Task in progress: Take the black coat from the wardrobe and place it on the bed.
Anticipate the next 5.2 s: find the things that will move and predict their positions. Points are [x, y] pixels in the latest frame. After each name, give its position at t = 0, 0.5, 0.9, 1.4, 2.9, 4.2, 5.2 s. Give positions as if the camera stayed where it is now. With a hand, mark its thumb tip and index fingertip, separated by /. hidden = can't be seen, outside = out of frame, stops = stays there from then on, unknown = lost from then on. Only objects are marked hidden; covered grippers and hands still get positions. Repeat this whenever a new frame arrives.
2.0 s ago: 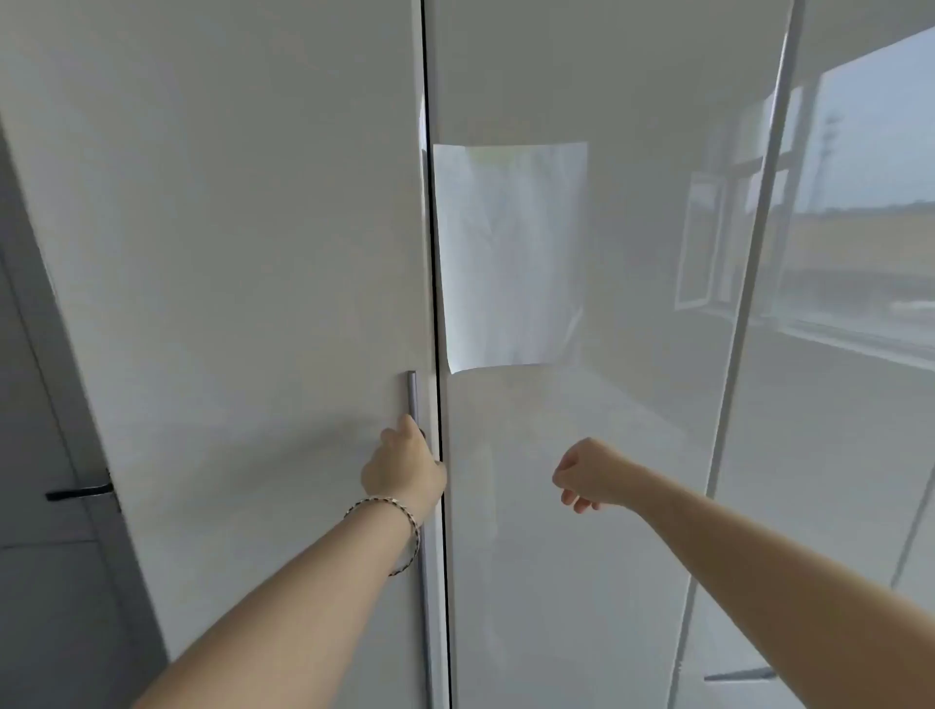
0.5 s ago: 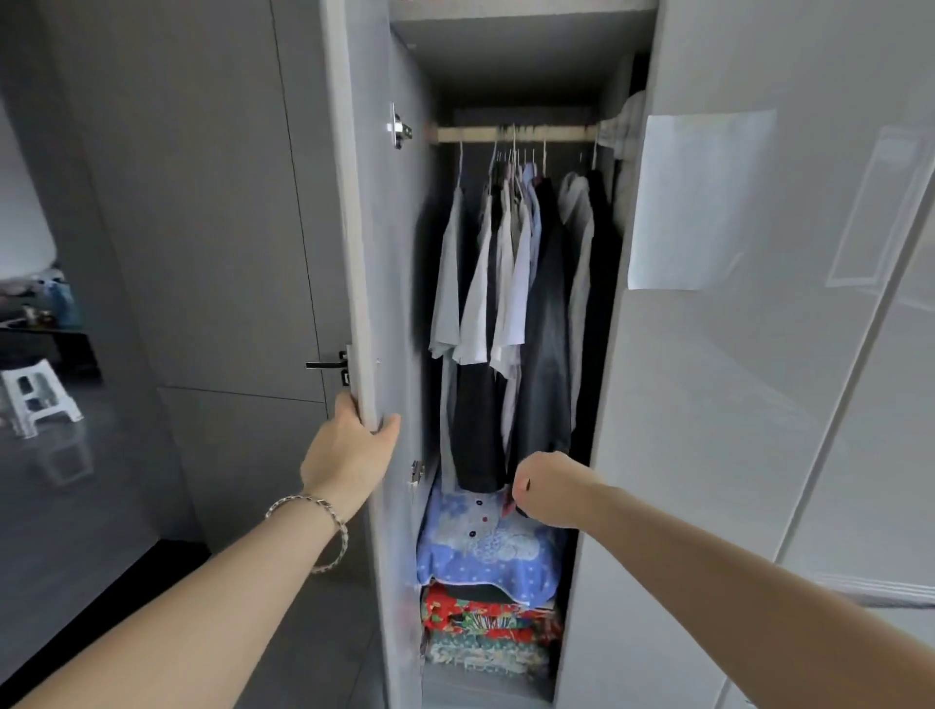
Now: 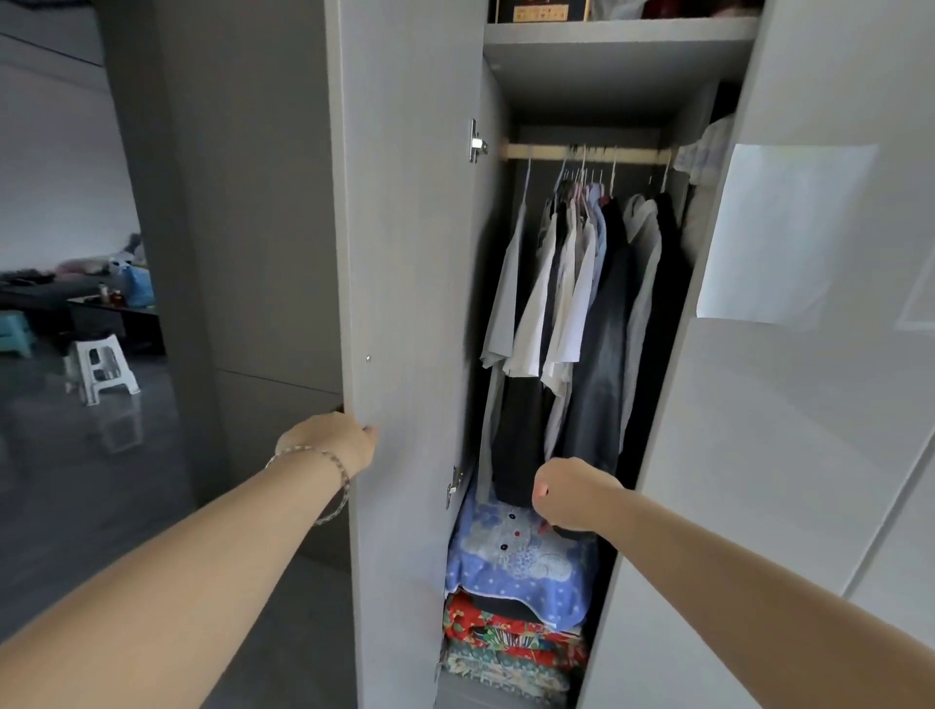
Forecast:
glossy white wardrobe door: [409, 336] [391, 272] stops
black zip-up coat: [657, 329] [657, 329] [657, 329] [665, 298] [692, 416] hidden hidden
left hand: [361, 428]/[339, 439] [577, 384]/[567, 395] [616, 295]/[605, 302] [583, 194]/[577, 197] [671, 280]/[665, 288] unknown
right hand: [547, 496]/[546, 509] [669, 416]/[667, 429] [694, 305]/[681, 315] [642, 211]/[651, 199] [763, 326]/[753, 331] unknown

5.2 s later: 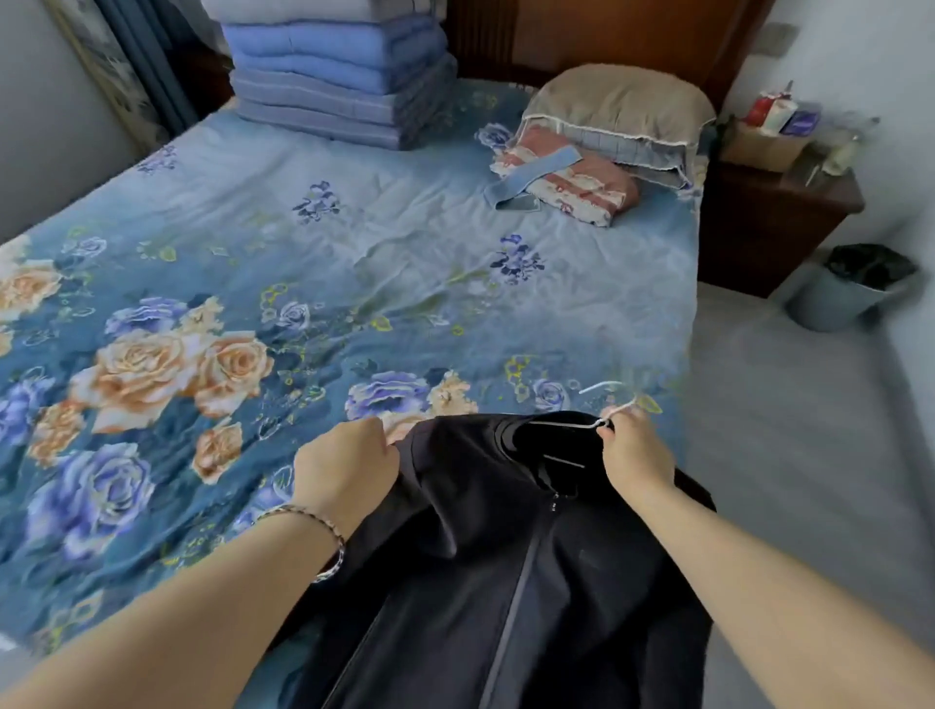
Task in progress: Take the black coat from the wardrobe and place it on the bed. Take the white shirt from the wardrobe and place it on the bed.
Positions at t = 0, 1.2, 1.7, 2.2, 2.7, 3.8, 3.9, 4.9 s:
black zip-up coat: [519, 585] [482, 418] stops
left hand: [376, 435]/[372, 446] [357, 438]/[356, 441] outside unknown
right hand: [605, 423]/[606, 417] [477, 438]/[481, 452] outside unknown

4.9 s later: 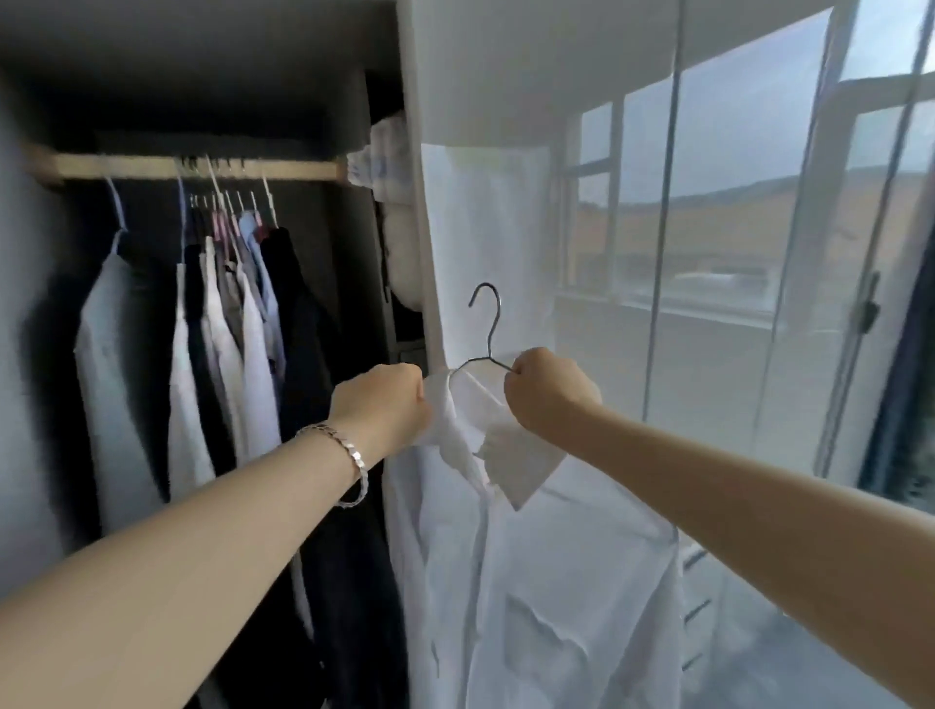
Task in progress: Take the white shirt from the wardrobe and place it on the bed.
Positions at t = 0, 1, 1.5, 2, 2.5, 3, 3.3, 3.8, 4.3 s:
left hand: [405, 389]/[413, 403] outside unknown

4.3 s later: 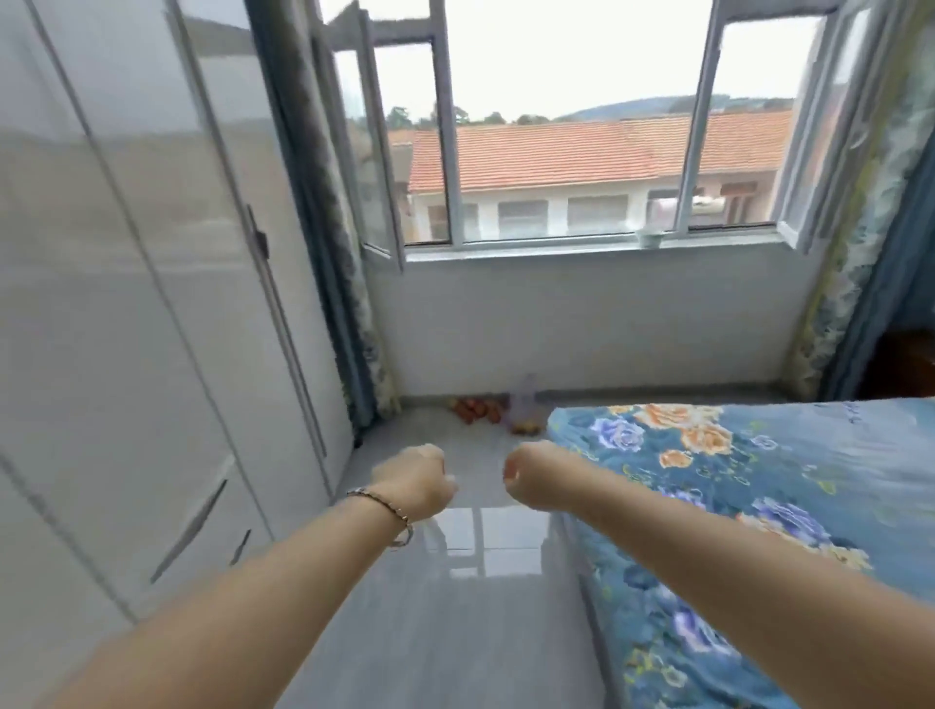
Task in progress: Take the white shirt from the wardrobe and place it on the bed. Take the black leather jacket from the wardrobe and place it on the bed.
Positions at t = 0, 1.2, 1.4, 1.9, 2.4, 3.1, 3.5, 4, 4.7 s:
black leather jacket: hidden hidden hidden hidden hidden outside [367, 633] outside hidden

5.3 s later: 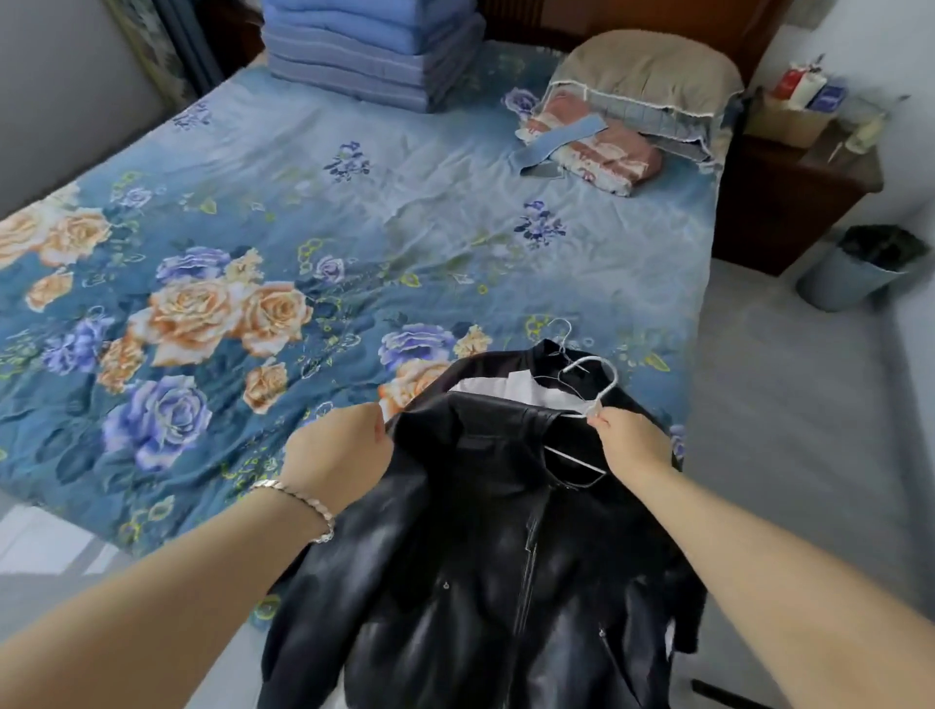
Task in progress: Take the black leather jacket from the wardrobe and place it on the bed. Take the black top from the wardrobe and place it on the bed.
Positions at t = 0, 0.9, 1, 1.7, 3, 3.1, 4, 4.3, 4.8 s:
black leather jacket: [511, 570] [490, 534] stops
left hand: [373, 412]/[370, 428] [115, 569]/[128, 570] outside unknown
right hand: [596, 411]/[599, 421] [307, 493]/[317, 499] [136, 579]/[156, 577] unknown

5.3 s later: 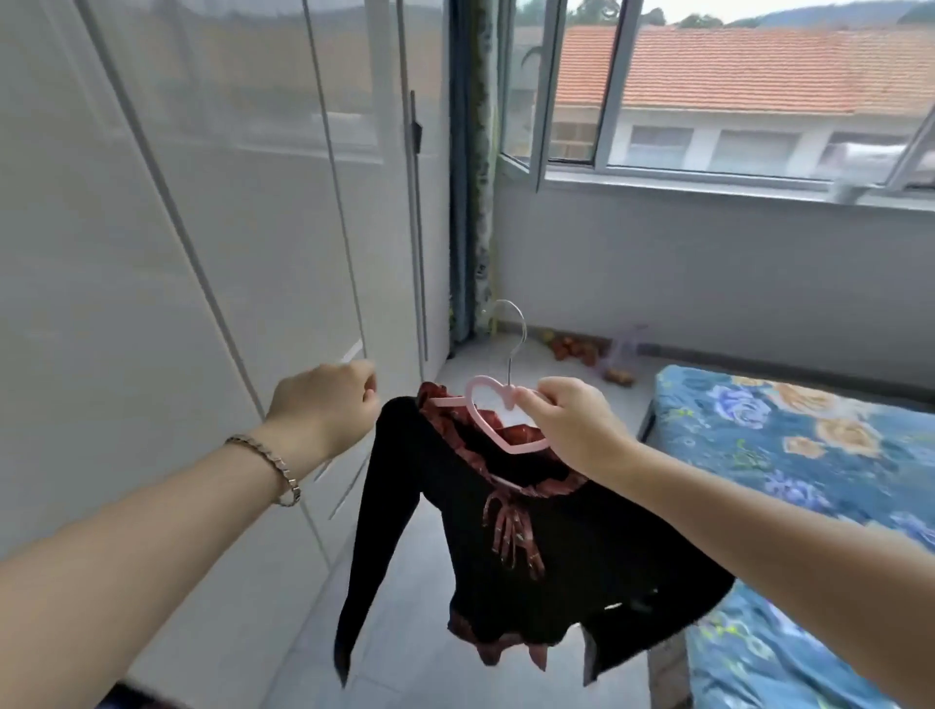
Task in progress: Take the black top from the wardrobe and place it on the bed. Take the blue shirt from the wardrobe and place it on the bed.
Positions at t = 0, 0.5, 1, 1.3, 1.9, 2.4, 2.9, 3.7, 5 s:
black top with red ruffled collar: [526, 548] outside hidden hidden outside outside outside hidden hidden
left hand: [366, 380]/[372, 384] [635, 470]/[640, 471] outside outside outside outside [793, 597]/[788, 603] outside unknown
right hand: [517, 385]/[543, 424] [878, 566]/[868, 632] unknown

